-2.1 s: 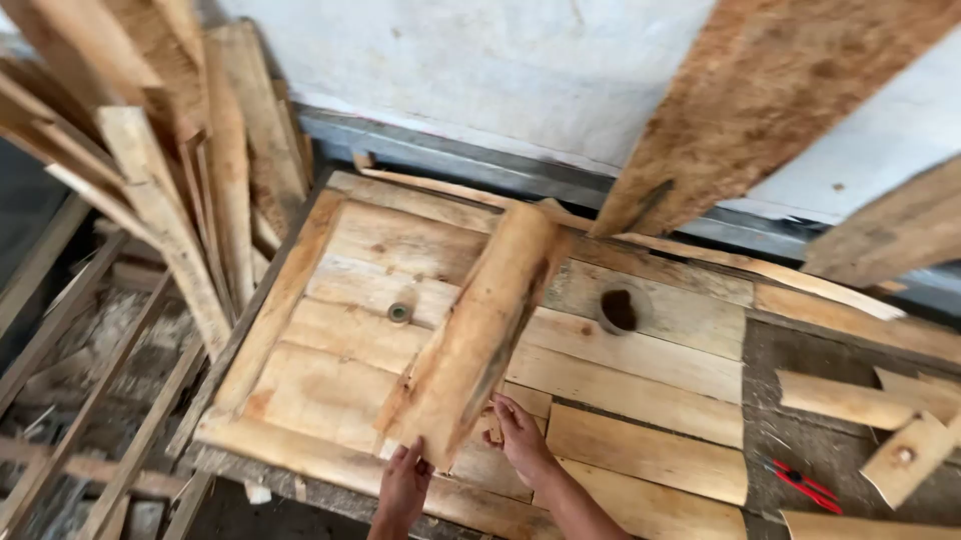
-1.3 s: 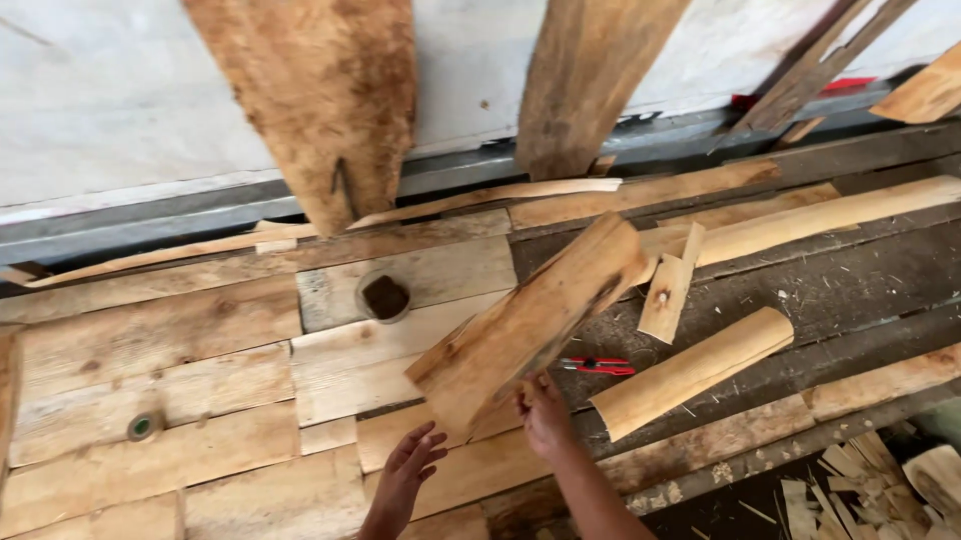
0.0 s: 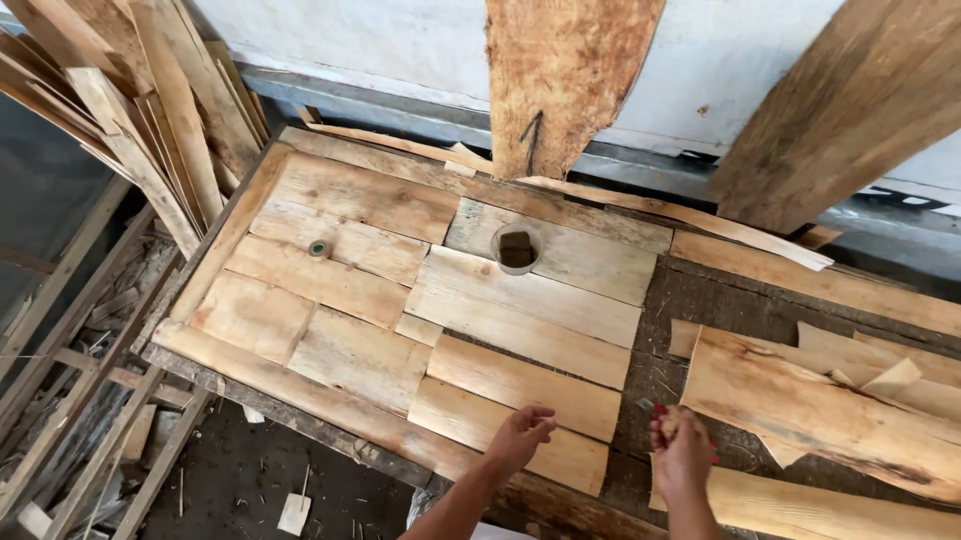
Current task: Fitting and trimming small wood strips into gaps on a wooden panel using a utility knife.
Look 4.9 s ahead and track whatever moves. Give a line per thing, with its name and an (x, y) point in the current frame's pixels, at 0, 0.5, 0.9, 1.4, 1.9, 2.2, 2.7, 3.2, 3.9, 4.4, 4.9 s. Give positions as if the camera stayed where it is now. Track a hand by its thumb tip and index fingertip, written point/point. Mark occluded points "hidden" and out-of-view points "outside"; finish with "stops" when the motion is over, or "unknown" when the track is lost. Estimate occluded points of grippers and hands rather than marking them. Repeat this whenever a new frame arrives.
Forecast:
narrow strip of brown paper tape: (668, 424) (481, 385) (413, 359) (399, 348) (425, 331) (447, 324) (506, 260) (509, 251) (520, 246) (516, 245) (512, 250)
left hand: (553, 420)/(553, 415) (479, 392)/(480, 388) (405, 348)/(406, 357) (393, 348)/(398, 358) (402, 339)/(405, 347) (421, 325)/(421, 336) (480, 259)/(472, 274) (493, 254)/(479, 270) (492, 253)/(485, 267) (491, 256)/(486, 272) (485, 263)/(476, 282)
right hand: (685, 414)/(675, 411) (490, 381)/(490, 382) (426, 359)/(425, 364) (405, 345)/(407, 348) (449, 324)/(449, 319) (479, 316)/(478, 316) (537, 252)/(540, 254) (529, 236)/(557, 238) (504, 249)/(544, 258) stops

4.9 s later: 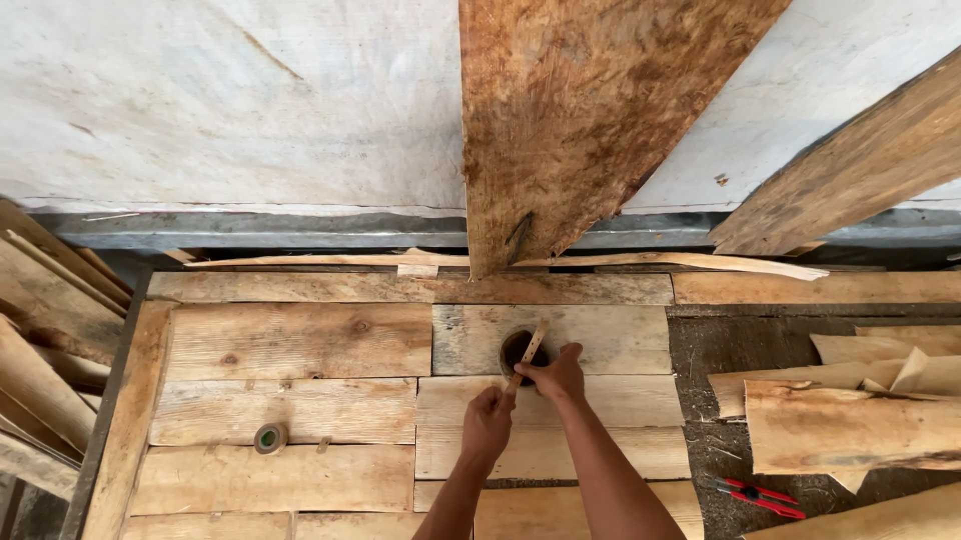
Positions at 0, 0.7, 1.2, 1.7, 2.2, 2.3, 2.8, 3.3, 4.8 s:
narrow strip of brown paper tape: (527, 357) (508, 405) (520, 410) (517, 421) (501, 427) (498, 420) (451, 375) (439, 350) (441, 346)
clear plastic cup with dark sponge: (527, 354) (524, 360) (555, 339) stops
left hand: (511, 389)/(508, 413) (487, 446)/(483, 472) (494, 448)/(495, 472) (488, 460)/(490, 483) (471, 472)/(477, 489) (466, 470)/(476, 486) (447, 432)/(457, 437) (434, 394)/(437, 400) (429, 377)/(421, 384)
right hand: (516, 364)/(561, 351) (528, 357)/(556, 358) (585, 344)/(579, 367) (545, 380)/(545, 385) (536, 377)/(535, 379) (526, 370)/(525, 372) (456, 320)/(462, 321) (446, 298)/(452, 299) (440, 292)/(448, 294)

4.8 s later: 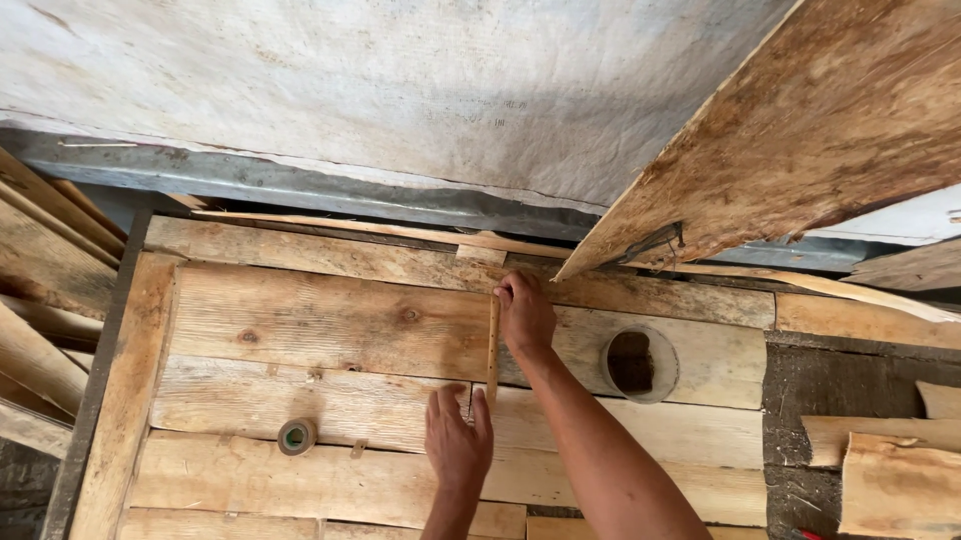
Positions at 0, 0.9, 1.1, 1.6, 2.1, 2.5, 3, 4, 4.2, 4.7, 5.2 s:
left hand: (478, 390)/(464, 395) (477, 341)/(477, 307) (472, 344)/(477, 308) (474, 342)/(478, 304) (474, 346)/(479, 304) (474, 347)/(480, 304) (475, 344)/(480, 303) (478, 343)/(482, 305) (474, 348)/(481, 308) stops
right hand: (497, 286)/(506, 288) (502, 301)/(518, 294) (503, 298)/(519, 294) (501, 290)/(518, 294) (495, 292)/(521, 294) (490, 302)/(518, 293) (491, 303)/(517, 291) (491, 312)/(519, 319) (491, 312)/(519, 320) (490, 300)/(522, 315) (488, 295)/(520, 321)

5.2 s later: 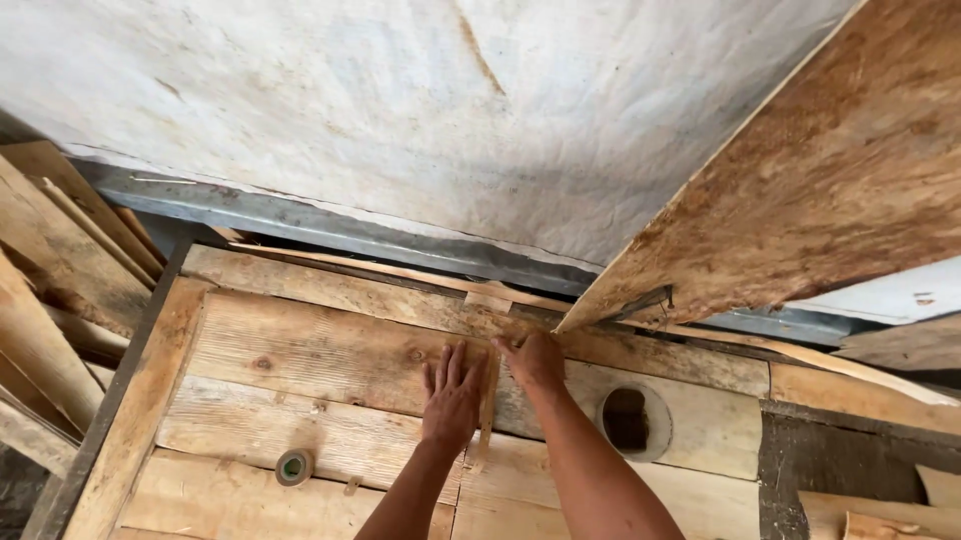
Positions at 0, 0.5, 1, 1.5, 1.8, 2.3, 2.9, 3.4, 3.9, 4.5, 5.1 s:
right hand: (491, 337)/(521, 364) (493, 331)/(516, 361) (491, 362)/(519, 370) (492, 365)/(513, 365) (488, 364)/(513, 376) (485, 375)/(519, 394) (482, 383)/(517, 386) (483, 387)/(516, 386) (479, 388)/(512, 384) (485, 343)/(521, 361) (482, 337)/(526, 333)

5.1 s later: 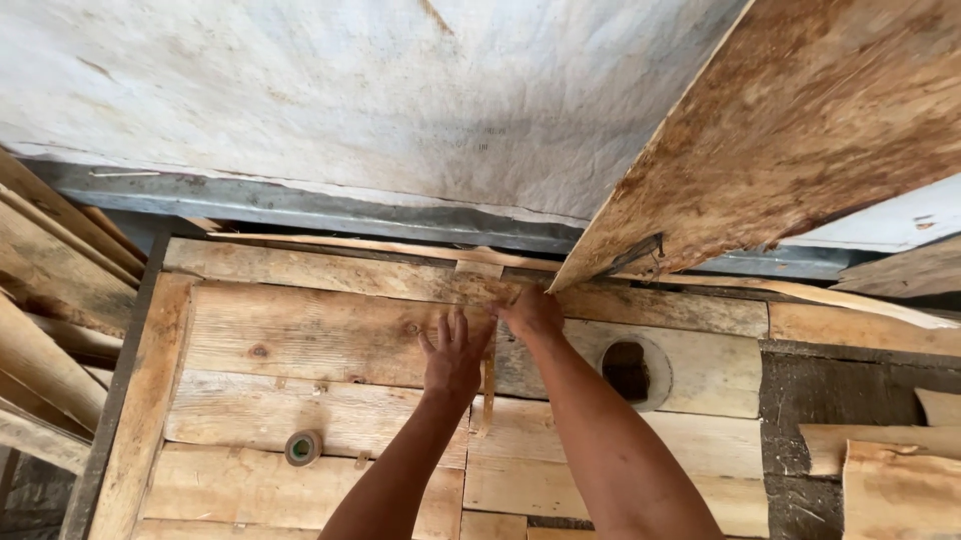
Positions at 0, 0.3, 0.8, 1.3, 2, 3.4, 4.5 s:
left hand: (466, 360)/(491, 314) (462, 362)/(492, 316) (465, 361)/(491, 315) (468, 361)/(494, 314) (476, 355)/(494, 313) (498, 374)/(496, 326) (489, 365)/(493, 323)
right hand: (484, 307)/(527, 301) (485, 302)/(524, 307) (484, 302)/(525, 308) (493, 289)/(524, 313) (488, 352)/(524, 372) (489, 354)/(523, 363) (500, 405)/(512, 374)

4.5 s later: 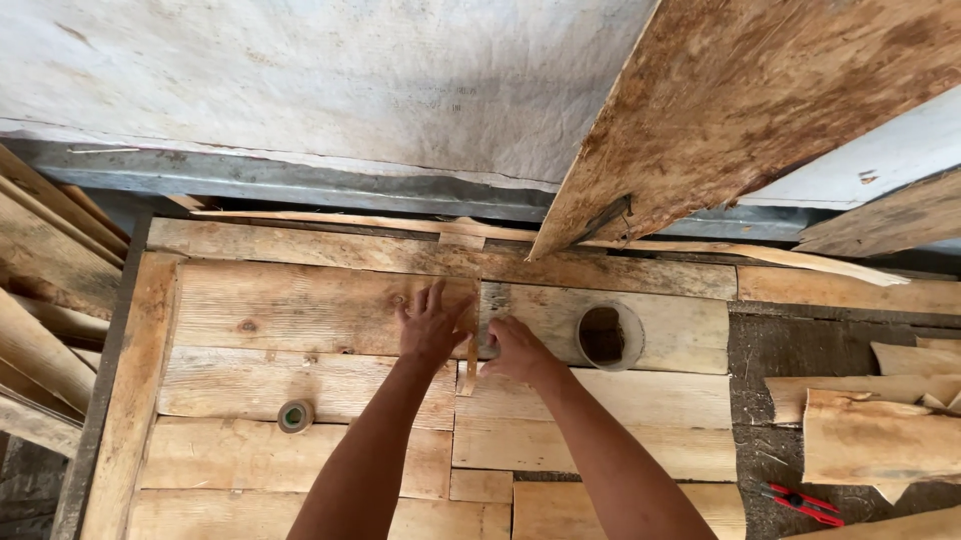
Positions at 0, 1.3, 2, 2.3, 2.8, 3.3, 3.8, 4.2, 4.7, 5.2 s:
left hand: (470, 337)/(473, 296) (478, 359)/(474, 295) (481, 378)/(472, 291) (479, 378)/(473, 292) (478, 382)/(473, 293) (481, 353)/(472, 294) (473, 341)/(473, 299) (472, 341)/(472, 299) (468, 344)/(471, 298) (457, 336)/(473, 299)
right hand: (482, 375)/(493, 345) (487, 373)/(494, 341) (486, 372)/(493, 342) (477, 348)/(493, 339) (470, 337)/(499, 338) (470, 332)/(500, 325) (468, 330)/(497, 333) (468, 329)/(492, 341) (465, 332)/(497, 333) (483, 359)/(494, 339)

